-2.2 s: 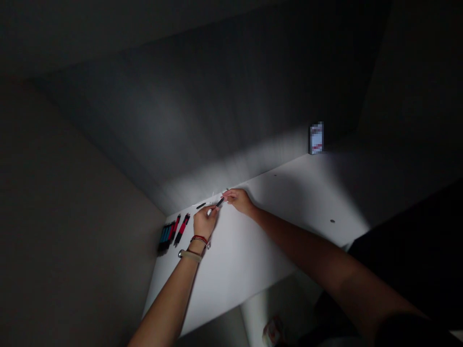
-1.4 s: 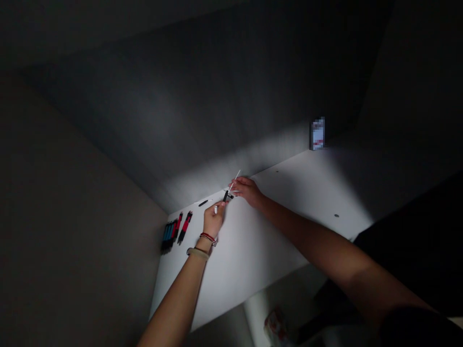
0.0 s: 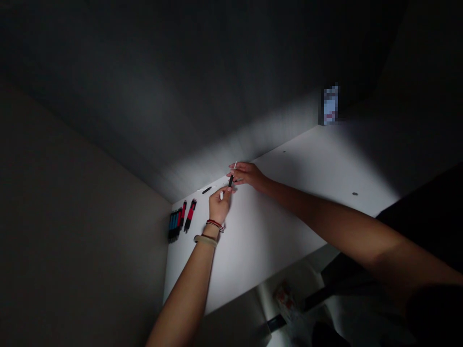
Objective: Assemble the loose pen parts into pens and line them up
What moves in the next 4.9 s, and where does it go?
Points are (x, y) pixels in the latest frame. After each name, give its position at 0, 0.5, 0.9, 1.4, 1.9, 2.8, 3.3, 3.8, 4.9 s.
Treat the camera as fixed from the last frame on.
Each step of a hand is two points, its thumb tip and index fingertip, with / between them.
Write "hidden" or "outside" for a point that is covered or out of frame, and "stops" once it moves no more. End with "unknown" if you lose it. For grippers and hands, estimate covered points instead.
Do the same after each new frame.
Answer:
black pen grip section: (231, 181) (231, 181) (233, 180) (243, 171) (235, 180) (209, 188) stops
thin white ink refill: (235, 167) (233, 167) (233, 163) (241, 157) (233, 167) (200, 181) stops
white pen barrel: (222, 195) (223, 194) (222, 189) (207, 188) (229, 187) (217, 188) stops
left hand: (230, 187)/(233, 189) (231, 187)/(235, 189) (229, 185)/(231, 183) (210, 184)/(211, 180) (242, 187)/(245, 186) (221, 184)/(226, 185) (222, 185)/(227, 187) stops
right hand: (229, 170)/(230, 169) (229, 171)/(229, 174) (229, 170)/(229, 173) (238, 164)/(238, 166) (231, 174)/(231, 176) (235, 192)/(229, 185) (234, 192)/(229, 193) (236, 194)/(231, 196) (234, 185)/(234, 187)

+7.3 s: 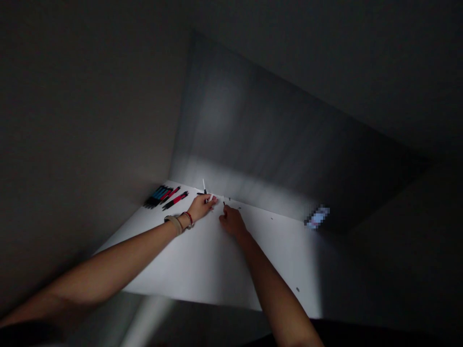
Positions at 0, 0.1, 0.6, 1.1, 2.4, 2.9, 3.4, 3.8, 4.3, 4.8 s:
black pen grip section: (205, 193) (206, 193) (209, 195) (214, 200) (216, 202) (215, 203) (215, 204) (214, 200) (216, 201) (228, 211)
thin white ink refill: (204, 184) (205, 185) (209, 187) (217, 193) (218, 195) (218, 196) (218, 196) (215, 191) (218, 192) (231, 201)
white pen barrel: (211, 198) (211, 199) (212, 201) (214, 211) (216, 211) (215, 212) (218, 208) (216, 207) (217, 210) (229, 221)
small dark pen tip: hidden hidden hidden hidden (229, 214) (232, 214) (230, 214) (230, 214) (230, 216) (249, 211)
left hand: (219, 199)/(215, 205) (220, 200)/(216, 206) (220, 205)/(218, 207) (217, 204)/(218, 206) (219, 205)/(217, 208) (219, 206)/(217, 209) (222, 208)/(219, 210) (223, 211)/(217, 217) (225, 214)/(220, 220) (238, 226)/(235, 230)
right hand: (224, 216)/(223, 216) (225, 218)/(225, 218) (221, 209)/(220, 209) (222, 209)/(220, 207) (220, 209)/(221, 210) (222, 207)/(224, 208) (222, 208)/(221, 207) (225, 208)/(221, 206) (224, 210)/(218, 207) (245, 203)/(241, 202)

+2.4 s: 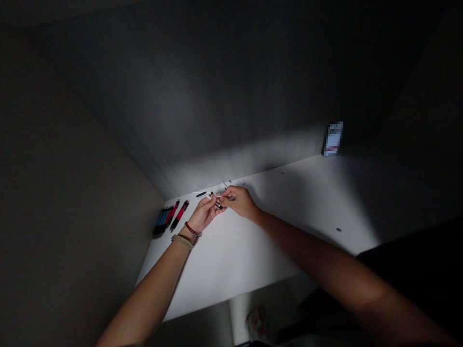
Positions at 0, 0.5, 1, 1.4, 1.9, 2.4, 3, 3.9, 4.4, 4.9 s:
black pen grip section: (212, 195) (212, 196) (212, 197) (210, 194) (213, 194) (228, 197) (245, 205) (233, 199) (209, 195) (215, 195)
thin white ink refill: (211, 187) (211, 188) (210, 189) (206, 185) (210, 184) (226, 185) (245, 193) (229, 188) (203, 188) (211, 185)
white pen barrel: (218, 203) (218, 204) (218, 199) (216, 199) (220, 201) (235, 204) (250, 217) (240, 205) (216, 197) (222, 198)
small dark pen tip: (231, 199) (233, 197) (233, 197) (233, 197) (234, 198) (251, 182) hidden hidden (275, 178) (263, 183)
left hand: (216, 196)/(218, 199) (218, 197)/(219, 200) (220, 197)/(222, 199) (225, 199)/(224, 207) (228, 200)/(229, 207) (244, 205)/(245, 209) (260, 220)/(260, 224) (250, 206)/(250, 208) (224, 193)/(226, 195) (229, 197)/(231, 201)
right hand: (219, 199)/(222, 199) (219, 197)/(223, 196) (220, 197)/(221, 197) (224, 194)/(219, 195) (224, 198)/(217, 198) (241, 177)/(239, 178) (250, 188)/(246, 184) (244, 176)/(241, 177) (268, 171)/(270, 169) (241, 183)/(245, 180)

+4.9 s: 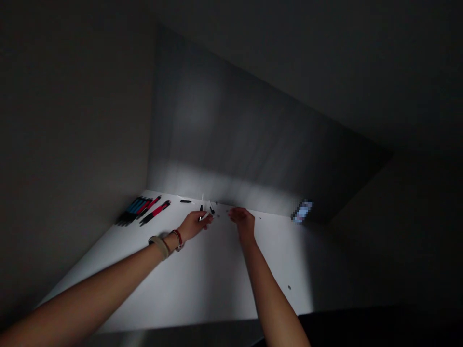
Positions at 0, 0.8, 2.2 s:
black pen grip section: (201, 209) (206, 212) (186, 200)
thin white ink refill: (203, 199) (209, 201) (183, 191)
white pen barrel: (205, 216) (209, 221) (192, 205)
small dark pen tip: (245, 220) (225, 220) (216, 224)
left hand: (213, 218)/(212, 222) (215, 223)/(215, 226) (201, 204)/(199, 211)
right hand: (231, 212)/(233, 210) (214, 216)/(213, 217) (208, 226)/(208, 220)

